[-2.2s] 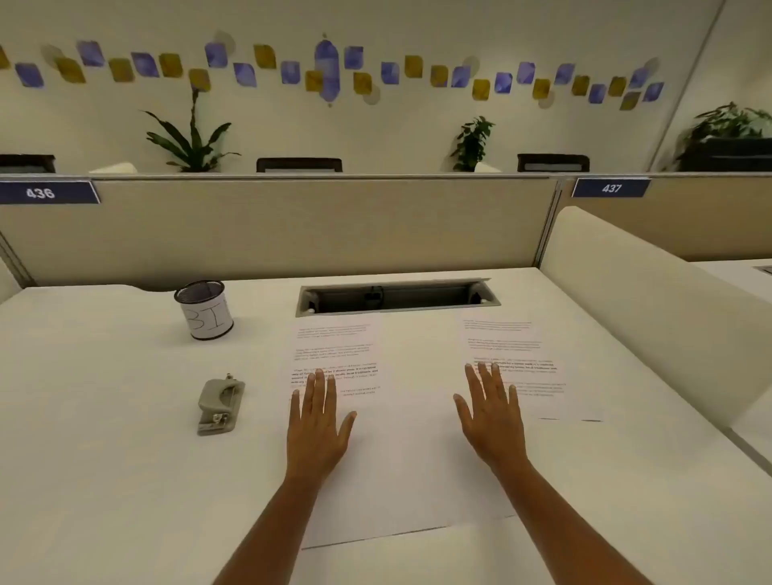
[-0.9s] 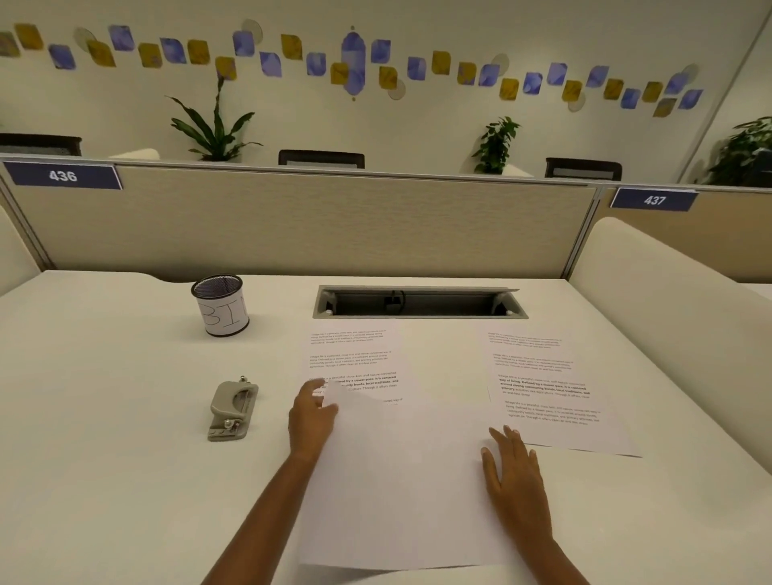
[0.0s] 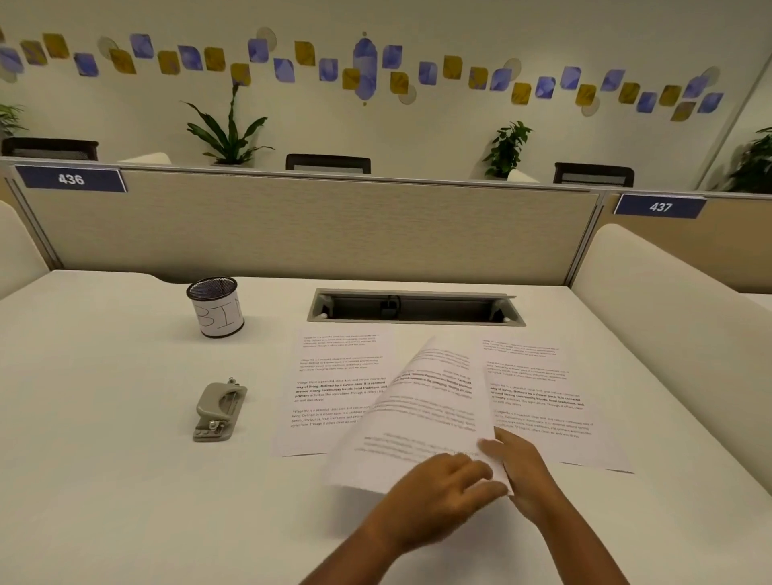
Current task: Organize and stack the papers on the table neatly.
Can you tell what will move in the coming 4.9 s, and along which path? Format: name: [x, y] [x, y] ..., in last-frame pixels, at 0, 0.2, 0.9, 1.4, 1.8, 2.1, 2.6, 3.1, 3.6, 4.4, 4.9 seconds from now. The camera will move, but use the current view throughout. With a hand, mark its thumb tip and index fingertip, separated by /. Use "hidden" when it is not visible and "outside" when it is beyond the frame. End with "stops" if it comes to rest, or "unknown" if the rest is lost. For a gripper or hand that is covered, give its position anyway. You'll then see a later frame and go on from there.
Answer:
printed paper sheet: [422, 422] [450, 430] [452, 442] [467, 379] [461, 336] [442, 344] [459, 386] [446, 410] [396, 437] [391, 433] [383, 436]
printed paper sheet: [333, 386] [333, 386] [333, 386] [333, 386] [333, 386] [333, 386] [352, 392] [356, 407] [331, 396] [378, 348] [381, 351]
left hand: [484, 503]/[497, 493] [455, 472]/[453, 449] [355, 433]/[341, 410] [447, 340]/[451, 288] [416, 291]/[415, 306] [384, 323]/[393, 326] [353, 396]/[337, 374] [356, 440]/[341, 413] [339, 422]/[314, 422] [351, 420]/[345, 426] [330, 428]/[332, 428]
right hand: [480, 441]/[469, 429] [508, 466]/[503, 446] [512, 460]/[510, 447] [513, 340]/[506, 330] [551, 314]/[592, 279] [505, 389]/[502, 379] [519, 421]/[516, 407] [505, 438]/[504, 424] [443, 454]/[462, 423] [437, 451]/[450, 423] [493, 435]/[518, 412]

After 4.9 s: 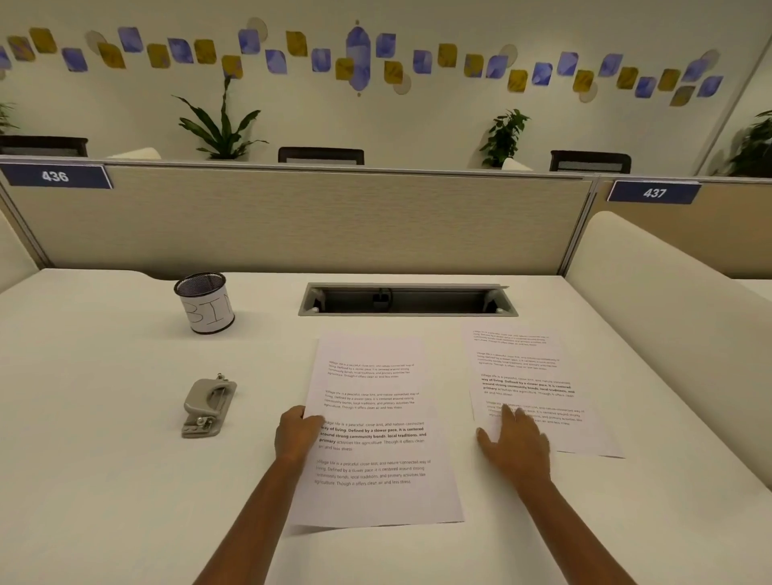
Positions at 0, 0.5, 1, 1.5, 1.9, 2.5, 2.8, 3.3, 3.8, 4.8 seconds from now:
printed paper sheet: [374, 428] [376, 430] [315, 493] [316, 494] [328, 425] hidden hidden hidden hidden hidden
printed paper sheet: [531, 384] [467, 386] [380, 409] [388, 398] [421, 339] [419, 336] [405, 349] [385, 345] [400, 373] [402, 374]
left hand: [318, 422]/[321, 421] [321, 418]/[322, 422] [325, 410]/[318, 416] [330, 425]/[326, 406] [349, 360]/[351, 348] [343, 335]/[345, 314] [344, 361]/[349, 354] [346, 366]/[349, 358] [316, 382]/[310, 382] [312, 355]/[308, 337]
right hand: [483, 425]/[508, 402] [474, 434]/[457, 403] [351, 537]/[349, 487] [458, 420]/[490, 393] [474, 354]/[477, 347] [479, 333]/[478, 329] [462, 351]/[475, 332] [442, 416]/[445, 417] [478, 412]/[477, 402] [508, 376]/[509, 364]

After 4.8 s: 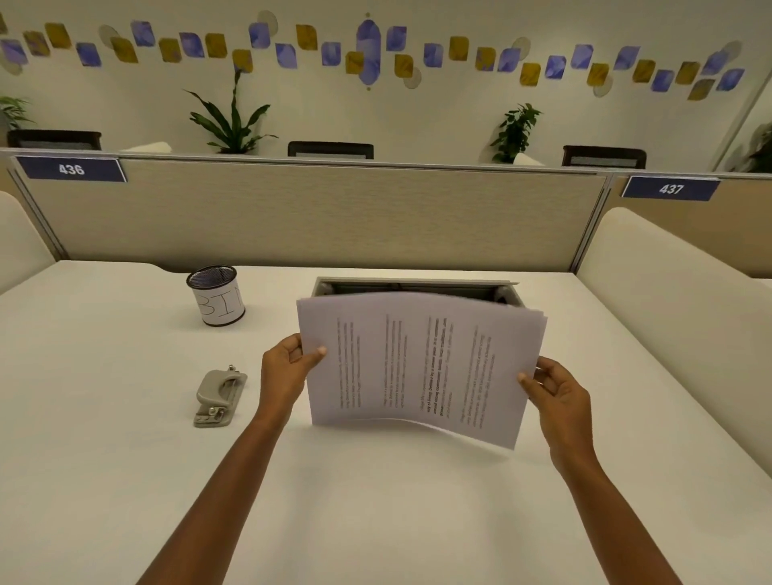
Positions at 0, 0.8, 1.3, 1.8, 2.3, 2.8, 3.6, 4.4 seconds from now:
printed paper sheet: [417, 365] [420, 362] [443, 357] [421, 328] [417, 342] [396, 337] [411, 375] [409, 367]
left hand: [322, 348]/[318, 331] [335, 369]/[338, 360] [333, 375]/[338, 368] [338, 345]/[345, 333] [344, 354]/[347, 333] [342, 360]/[341, 342] [304, 364]/[306, 355] [313, 364]/[312, 347]
right hand: [519, 372]/[520, 360] [464, 425]/[475, 430] [468, 402]/[476, 376] [476, 373]/[472, 356] [475, 370]/[475, 353] [443, 424]/[445, 409] [516, 388]/[504, 378] [500, 387]/[505, 371]

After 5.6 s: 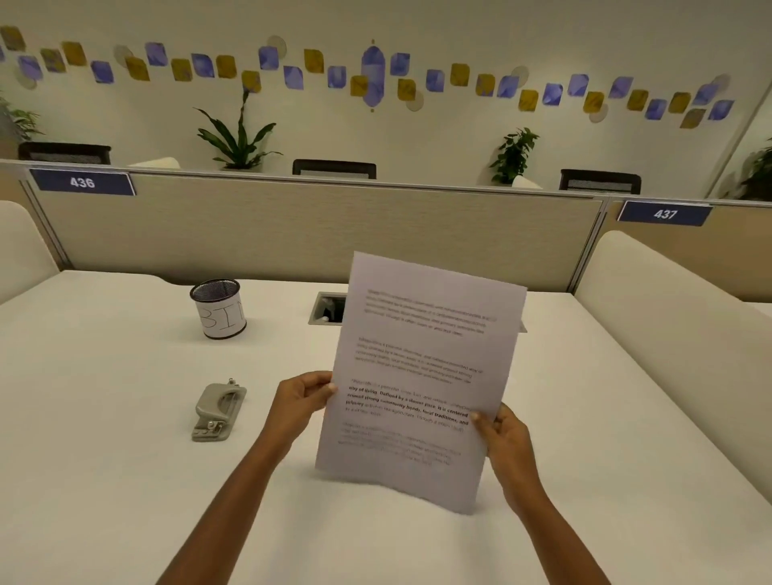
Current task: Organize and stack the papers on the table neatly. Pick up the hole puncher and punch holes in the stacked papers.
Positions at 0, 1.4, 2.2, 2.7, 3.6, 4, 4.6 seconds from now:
printed paper sheet: [420, 380] [405, 390] [409, 417] [397, 420] [407, 420] [408, 424] [413, 424]
gray hole puncher: [218, 411] [218, 411] [227, 411] [291, 405] [323, 401] [329, 408] [334, 412]
left hand: [332, 385]/[342, 373] [287, 391]/[297, 386] [223, 393]/[222, 409] [291, 393]/[289, 398] [324, 384]/[317, 394] [331, 391]/[329, 395] [333, 402]/[335, 405]
right hand: [472, 410]/[467, 398] [462, 414]/[458, 401] [469, 443]/[463, 429] [459, 448]/[453, 434] [474, 443]/[470, 428] [472, 450]/[467, 433] [477, 452]/[470, 436]

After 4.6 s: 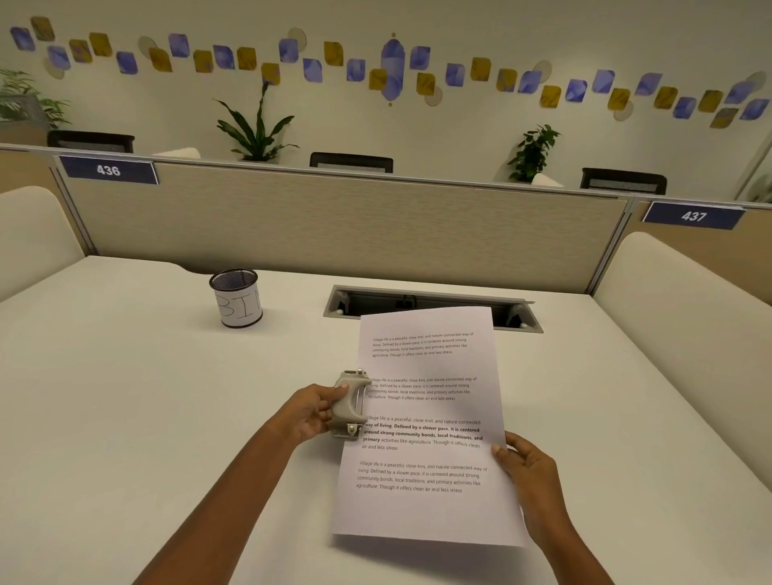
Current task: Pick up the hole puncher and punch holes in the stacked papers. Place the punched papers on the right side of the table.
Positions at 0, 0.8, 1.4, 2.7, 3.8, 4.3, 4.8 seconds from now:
printed paper sheet: [427, 420] [431, 424] [493, 408] [479, 413] [500, 359] [501, 365] [536, 416]
gray hole puncher: [350, 404] [354, 409] [295, 384] [279, 394] stops
left hand: [348, 394]/[349, 397] [354, 400]/[357, 401] [299, 372]/[294, 372] [271, 385]/[263, 388] [413, 361]/[418, 358] [416, 381]/[429, 383] [475, 405]/[483, 413]
right hand: [491, 451]/[485, 435] [494, 455]/[489, 438] [553, 449]/[550, 431] [543, 452]/[539, 435] [559, 410]/[551, 399] [568, 415]/[561, 409] [606, 427]/[603, 418]

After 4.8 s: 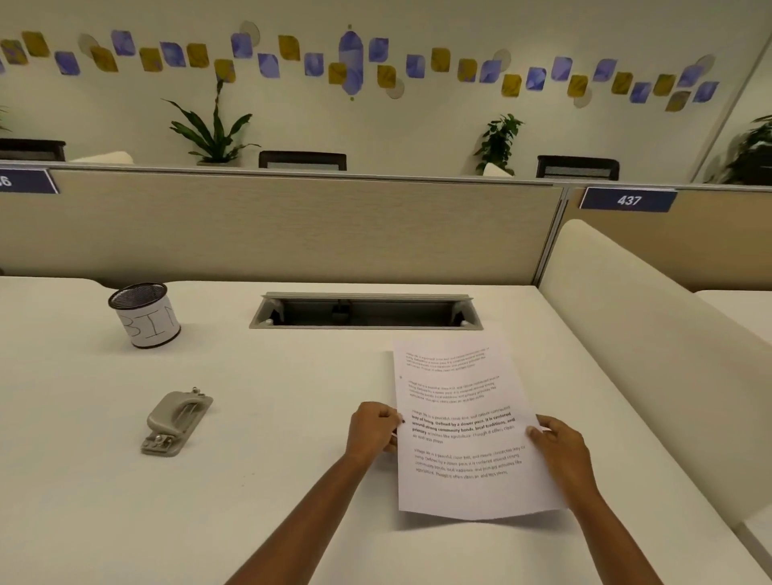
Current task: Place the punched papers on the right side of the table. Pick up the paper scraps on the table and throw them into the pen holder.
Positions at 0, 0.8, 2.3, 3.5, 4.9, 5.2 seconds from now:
printed paper sheet: [464, 422] [458, 407] [486, 389] stops
tiny paper scraps: hidden hidden [299, 467] [244, 467] [138, 275] [137, 277]
left hand: [395, 417]/[402, 426] [402, 396]/[404, 395] [189, 448]/[185, 444] [114, 428]/[101, 409] [135, 394]/[144, 370] [136, 394]/[144, 371]
right hand: [531, 430]/[531, 419] [532, 413]/[536, 402] [307, 461]/[302, 464] [257, 507]/[240, 494] [142, 274]/[147, 281] [137, 278]/[139, 282]

